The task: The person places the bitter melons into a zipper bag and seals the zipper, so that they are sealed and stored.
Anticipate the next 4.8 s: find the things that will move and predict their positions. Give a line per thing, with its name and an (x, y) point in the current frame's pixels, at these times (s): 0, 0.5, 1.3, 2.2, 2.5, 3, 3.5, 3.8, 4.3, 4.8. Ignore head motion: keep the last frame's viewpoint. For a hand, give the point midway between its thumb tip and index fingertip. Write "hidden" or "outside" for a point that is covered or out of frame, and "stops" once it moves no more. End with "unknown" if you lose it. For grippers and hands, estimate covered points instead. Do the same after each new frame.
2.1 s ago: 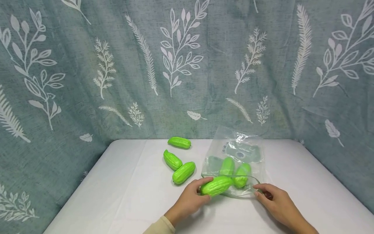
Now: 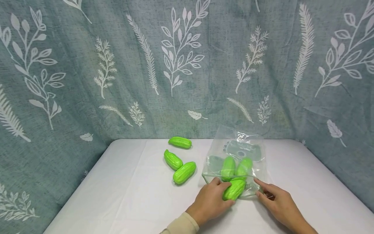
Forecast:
green bitter melon: (234, 190) (234, 189) (232, 189) (238, 188) (239, 188) (240, 186) stops
left hand: (236, 190) (234, 190) (229, 194) (237, 195) (240, 195) (243, 193) (245, 191) (244, 194) (244, 201) (246, 203)

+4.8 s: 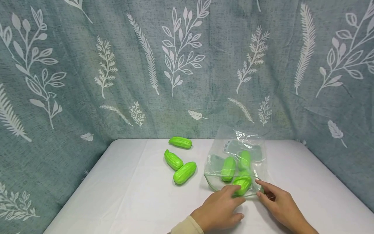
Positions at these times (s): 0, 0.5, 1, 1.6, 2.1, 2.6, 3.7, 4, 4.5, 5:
green bitter melon: (242, 184) (244, 180) (245, 177) stops
left hand: (246, 204) (248, 201) (250, 199) (252, 199) (249, 200) (237, 193) (197, 172) (189, 169) (182, 168) (181, 168)

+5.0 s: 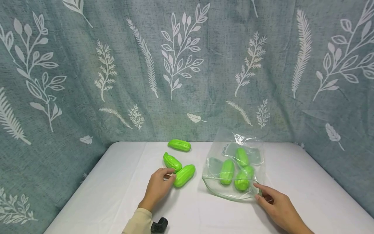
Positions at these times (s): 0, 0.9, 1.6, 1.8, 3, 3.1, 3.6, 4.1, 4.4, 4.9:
green bitter melon: (184, 175) (184, 175) (184, 176) (185, 176) (188, 172) (189, 171) (191, 170) (195, 171) (197, 172) (200, 173)
left hand: (180, 171) (185, 174) (185, 175) (186, 175) (188, 169) (188, 169) (191, 169) (195, 171) (197, 172) (198, 174)

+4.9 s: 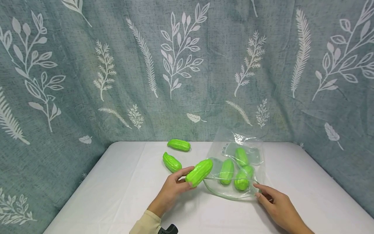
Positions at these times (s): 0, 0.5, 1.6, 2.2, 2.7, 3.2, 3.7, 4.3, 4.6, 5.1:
green bitter melon: (199, 173) (205, 180) (212, 193) (212, 193) (214, 194) (215, 193) (216, 194) (217, 193) (218, 189) (219, 187)
left hand: (198, 173) (202, 179) (210, 192) (214, 192) (217, 194) (218, 193) (217, 193) (220, 202) (220, 200) (222, 199)

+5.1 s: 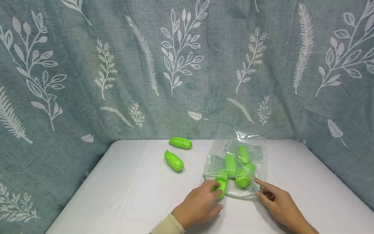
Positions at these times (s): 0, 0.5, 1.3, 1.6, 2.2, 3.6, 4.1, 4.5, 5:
green bitter melon: (220, 185) (221, 182) (221, 180) (221, 180) (222, 176) (222, 172) stops
left hand: (224, 197) (226, 194) (227, 198) (228, 202) (228, 199) (231, 196) (232, 196) (230, 192) (217, 181)

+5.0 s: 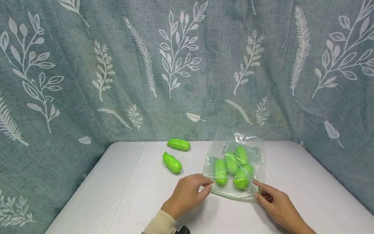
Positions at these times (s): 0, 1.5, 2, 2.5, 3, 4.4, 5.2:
left hand: (215, 182) (198, 170) (194, 168) (183, 163) (179, 160) (183, 160) (178, 160)

